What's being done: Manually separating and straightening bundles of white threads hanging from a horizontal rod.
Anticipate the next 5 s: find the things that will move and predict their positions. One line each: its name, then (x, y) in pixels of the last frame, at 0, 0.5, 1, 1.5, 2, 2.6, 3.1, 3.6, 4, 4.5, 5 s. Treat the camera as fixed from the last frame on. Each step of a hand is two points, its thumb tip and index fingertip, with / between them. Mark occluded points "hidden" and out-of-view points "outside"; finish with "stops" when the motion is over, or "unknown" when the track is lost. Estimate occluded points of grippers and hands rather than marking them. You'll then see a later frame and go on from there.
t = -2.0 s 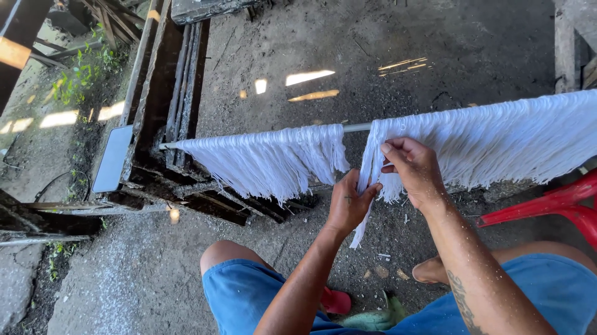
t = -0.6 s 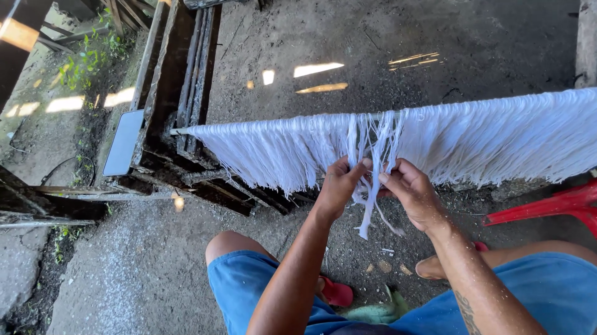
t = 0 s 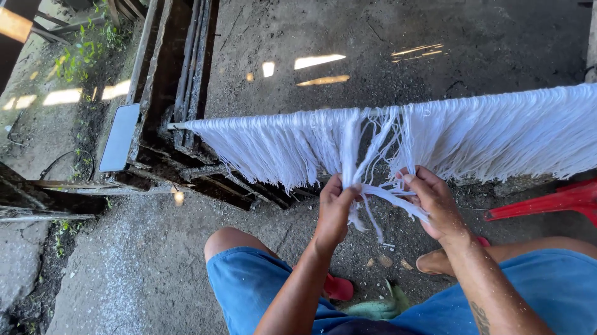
left hand: (359, 187)/(358, 183) (379, 194)/(376, 196) (373, 196)/(366, 188) (362, 187)/(372, 200) (366, 187)/(380, 206) (362, 189)/(366, 211) (382, 194)/(376, 201) (385, 197)/(374, 203) (360, 194)/(358, 189) (371, 195)/(365, 211) (392, 193)/(386, 202)
right hand: (403, 174)/(397, 174) (376, 190)/(374, 192) (386, 182)/(382, 194) (367, 176)/(371, 180) (363, 162)/(366, 168) (370, 171)/(372, 189) (394, 188)/(385, 187) (391, 195)/(388, 194) (406, 198)/(401, 203) (398, 168)/(402, 172) (392, 204)/(392, 207)

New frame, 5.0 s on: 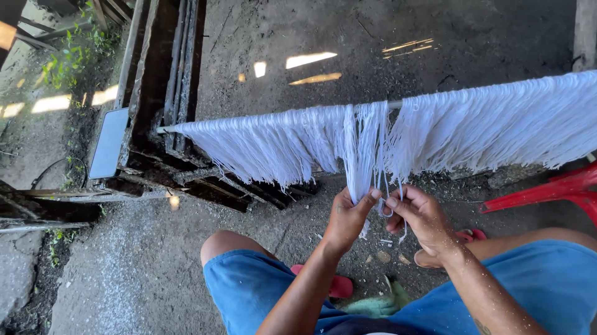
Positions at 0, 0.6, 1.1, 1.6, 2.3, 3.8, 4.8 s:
bundle of white threads: (364, 158) (361, 164) (361, 164) (359, 168) (361, 167) (358, 173) (348, 167)
left hand: (387, 188)/(382, 197) (376, 194)/(373, 205) (376, 197)/(372, 205) (375, 204)/(372, 212) (366, 198)/(362, 198) (368, 217)/(365, 231) (349, 203)/(346, 208)
right hand: (388, 199)/(388, 202) (400, 182)/(401, 186) (381, 192)/(380, 198) (388, 174)/(398, 182) (371, 192)/(375, 195) (378, 194)/(383, 204) (391, 181)/(381, 178)

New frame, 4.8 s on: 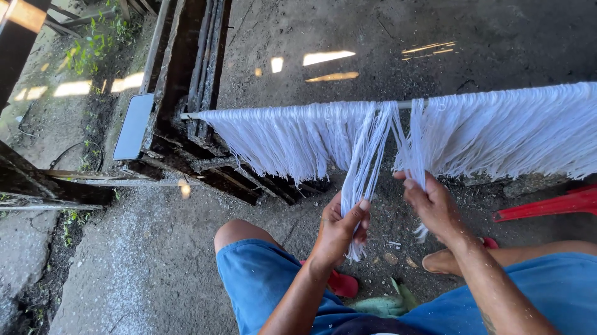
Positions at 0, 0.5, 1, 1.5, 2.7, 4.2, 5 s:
bundle of white threads: (367, 166) (374, 164) (372, 168) (368, 169) (384, 167) (382, 161) (392, 163)
left hand: (367, 200)/(363, 206) (356, 193)/(357, 198) (372, 206)/(367, 210) (360, 212)/(360, 215) (383, 212)/(387, 217) (373, 220)/(374, 226) (352, 183)/(349, 185)
right hand: (409, 182)/(398, 179) (386, 186)/(377, 191) (402, 183)/(396, 182) (411, 185)/(411, 186) (397, 204)/(399, 205) (385, 188)/(374, 184) (391, 176)/(385, 179)

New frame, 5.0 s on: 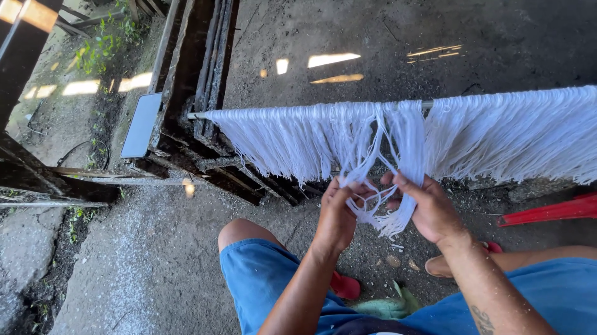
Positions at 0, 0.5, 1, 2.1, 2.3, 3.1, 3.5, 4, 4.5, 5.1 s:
bundle of white threads: (396, 163) (408, 159) (405, 159) (403, 163) (424, 163) (421, 163) (394, 148) (402, 156) (406, 162) (407, 148)
left hand: (357, 182)/(353, 184) (360, 201)/(370, 217) (384, 185)/(379, 186) (382, 184)/(379, 188) (360, 173)/(360, 176) (375, 183)/(379, 183) (382, 189)/(395, 203) (377, 200)/(387, 205) (373, 198)/(371, 198) (369, 204)/(384, 200)
right hand: (396, 176)/(390, 179) (401, 186)/(400, 182) (389, 179)/(390, 186) (394, 190)/(392, 198) (426, 188)/(416, 193) (417, 185)/(417, 193) (387, 164)/(384, 173) (391, 184)/(386, 184) (394, 187)/(378, 197) (399, 168)/(400, 175)

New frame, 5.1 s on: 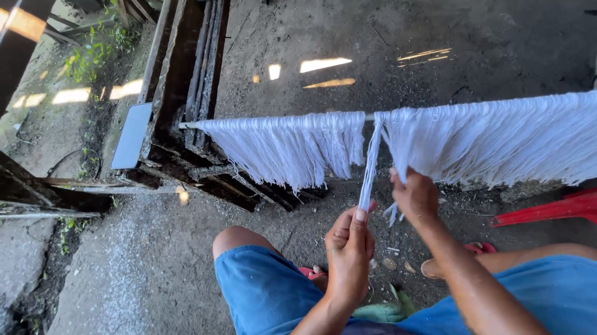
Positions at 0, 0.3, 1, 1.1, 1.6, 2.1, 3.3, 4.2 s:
bundle of white threads: (398, 154) (393, 166) (405, 169) (409, 164) (399, 168) (398, 166) (410, 158) (400, 170)
left hand: (362, 211)/(377, 206) (371, 213)/(370, 218) (354, 213)/(355, 223) (355, 214)/(353, 234) (373, 203)/(380, 222) (380, 200)/(378, 208) (358, 202)/(374, 207) (357, 211)/(358, 219)
right hand: (392, 173)/(392, 179) (383, 202)/(376, 203) (406, 197)/(402, 199) (415, 182)/(415, 163) (385, 210)/(383, 212) (384, 201)/(384, 207) (413, 176)/(405, 182) (392, 205)/(391, 216)

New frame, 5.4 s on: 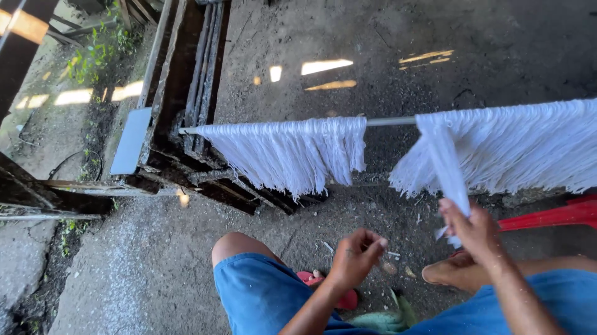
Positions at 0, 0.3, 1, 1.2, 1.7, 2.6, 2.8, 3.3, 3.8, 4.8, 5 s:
bundle of white threads: (448, 167) (414, 154) (380, 150) (384, 156) (399, 171) (388, 146) (391, 145) (405, 165) (411, 175) (406, 182) (406, 177)
left hand: (384, 241)/(380, 247) (344, 143)/(347, 129) (360, 130)/(346, 120) (343, 135)/(343, 121) (383, 185)/(368, 178) (376, 184)/(390, 206) (378, 182)/(393, 203) (366, 197)/(360, 188) (395, 192)/(408, 214) (402, 189)/(396, 191) (379, 189)/(376, 183)
right hand: (446, 206)/(443, 215) (398, 201)/(398, 205) (374, 129)/(376, 130) (416, 125)/(411, 138) (383, 185)/(374, 182) (378, 150)/(384, 163) (378, 148)/(388, 159) (394, 194)/(387, 205) (401, 235)/(400, 224) (406, 186)/(404, 186) (420, 189)/(412, 188)

